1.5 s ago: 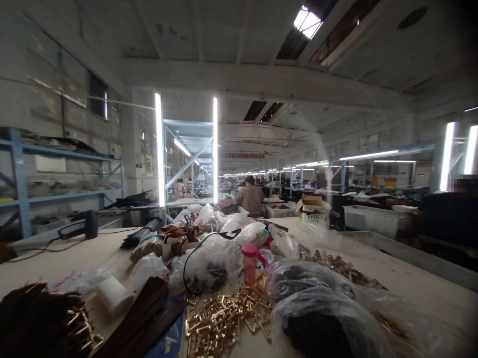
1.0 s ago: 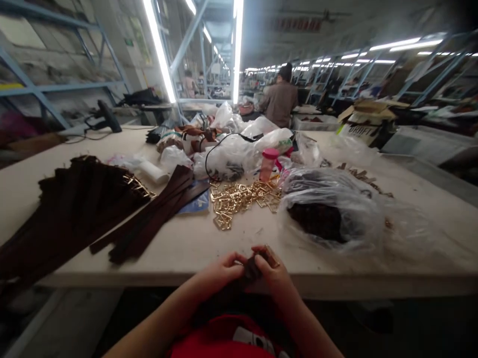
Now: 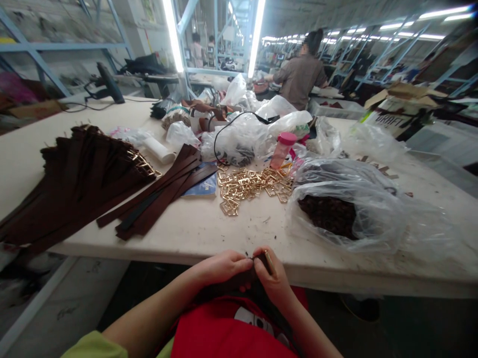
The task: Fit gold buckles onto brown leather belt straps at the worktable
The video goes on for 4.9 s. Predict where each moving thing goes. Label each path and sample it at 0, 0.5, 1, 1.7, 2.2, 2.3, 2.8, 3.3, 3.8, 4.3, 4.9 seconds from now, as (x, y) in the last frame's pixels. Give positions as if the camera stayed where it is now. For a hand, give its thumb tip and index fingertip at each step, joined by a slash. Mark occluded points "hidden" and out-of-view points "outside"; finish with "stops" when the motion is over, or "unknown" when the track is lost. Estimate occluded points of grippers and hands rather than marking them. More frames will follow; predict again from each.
brown leather strap with gold buckle: (238, 282) (241, 286) (240, 287) (241, 284) (217, 238) (224, 233) (223, 229) (217, 230) (214, 232) stops
brown leather strap: hidden hidden hidden hidden hidden hidden (157, 187) (148, 190) (228, 236) (225, 239) (227, 235)
thin dark leather strip: hidden hidden hidden hidden hidden hidden hidden hidden (186, 221) (177, 211) (154, 211)
left hand: (254, 263)/(252, 283) (256, 279)/(253, 290) (254, 277)/(253, 283) (255, 268)/(255, 281) (214, 233)/(212, 233) (218, 228)/(216, 228) (164, 179)/(161, 177) (170, 181)/(171, 180) (217, 249)/(223, 241) (191, 231)/(187, 221) (155, 195)/(153, 196)
right hand: (257, 261)/(255, 259) (262, 261)/(255, 263) (265, 260)/(259, 259) (262, 258)/(254, 255) (271, 230)/(271, 225) (271, 228)/(276, 221) (273, 230)/(276, 223) (274, 231)/(277, 224) (263, 236)/(263, 231) (257, 236)/(259, 234) (270, 239)/(270, 245)

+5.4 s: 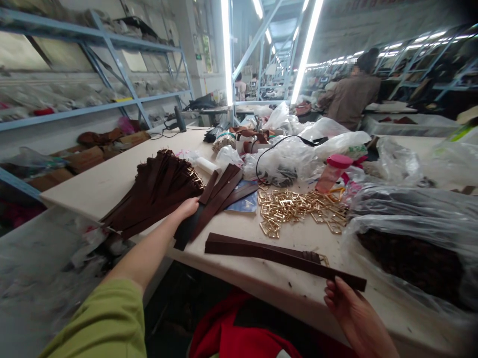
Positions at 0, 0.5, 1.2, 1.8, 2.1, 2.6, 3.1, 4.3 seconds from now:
brown leather strap: (284, 258) (287, 265) (280, 267) (308, 281) (305, 285) (300, 290) (288, 279) (287, 281)
thin dark leather strip: (196, 212) (180, 224) hidden hidden hidden hidden hidden hidden
small brown keeper loop: hidden hidden hidden hidden (387, 240) (384, 242) (335, 262) (313, 265)
left hand: (203, 203)/(202, 203) (208, 211)/(211, 211) (317, 300)/(316, 281) (335, 283)/(332, 282) (334, 283)/(327, 283) (330, 284)/(327, 285) (316, 264)/(314, 265) (311, 264)/(308, 256)
right hand: (334, 282)/(336, 284) (333, 285)/(341, 304) (336, 291)/(335, 312) (405, 250)/(399, 246) (387, 243)/(391, 246) (399, 241)/(385, 237) (343, 255)/(340, 255) (308, 268)/(305, 254)

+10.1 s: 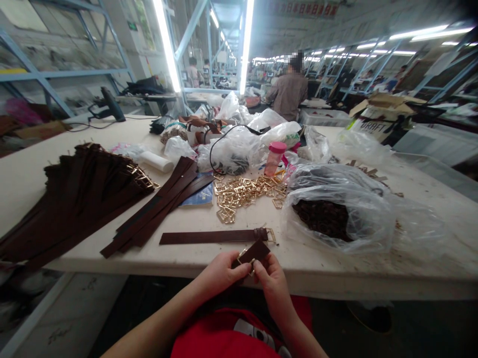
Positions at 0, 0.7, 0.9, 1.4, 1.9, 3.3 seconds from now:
brown leather strap: (233, 278) (234, 280) (239, 283) stops
gold buckle: (246, 260) (247, 265) (248, 272) (251, 273) (250, 273) (248, 265)
left hand: (252, 266)/(248, 271) (251, 267)/(248, 277) (252, 269)/(250, 279) (256, 272)/(252, 282) (255, 271)/(250, 282) (253, 275)/(249, 278)
right hand: (255, 260)/(254, 256) (256, 262)/(252, 256) (254, 266)/(253, 258) (259, 269)/(258, 261) (258, 269)/(256, 259) (257, 271)/(253, 268)

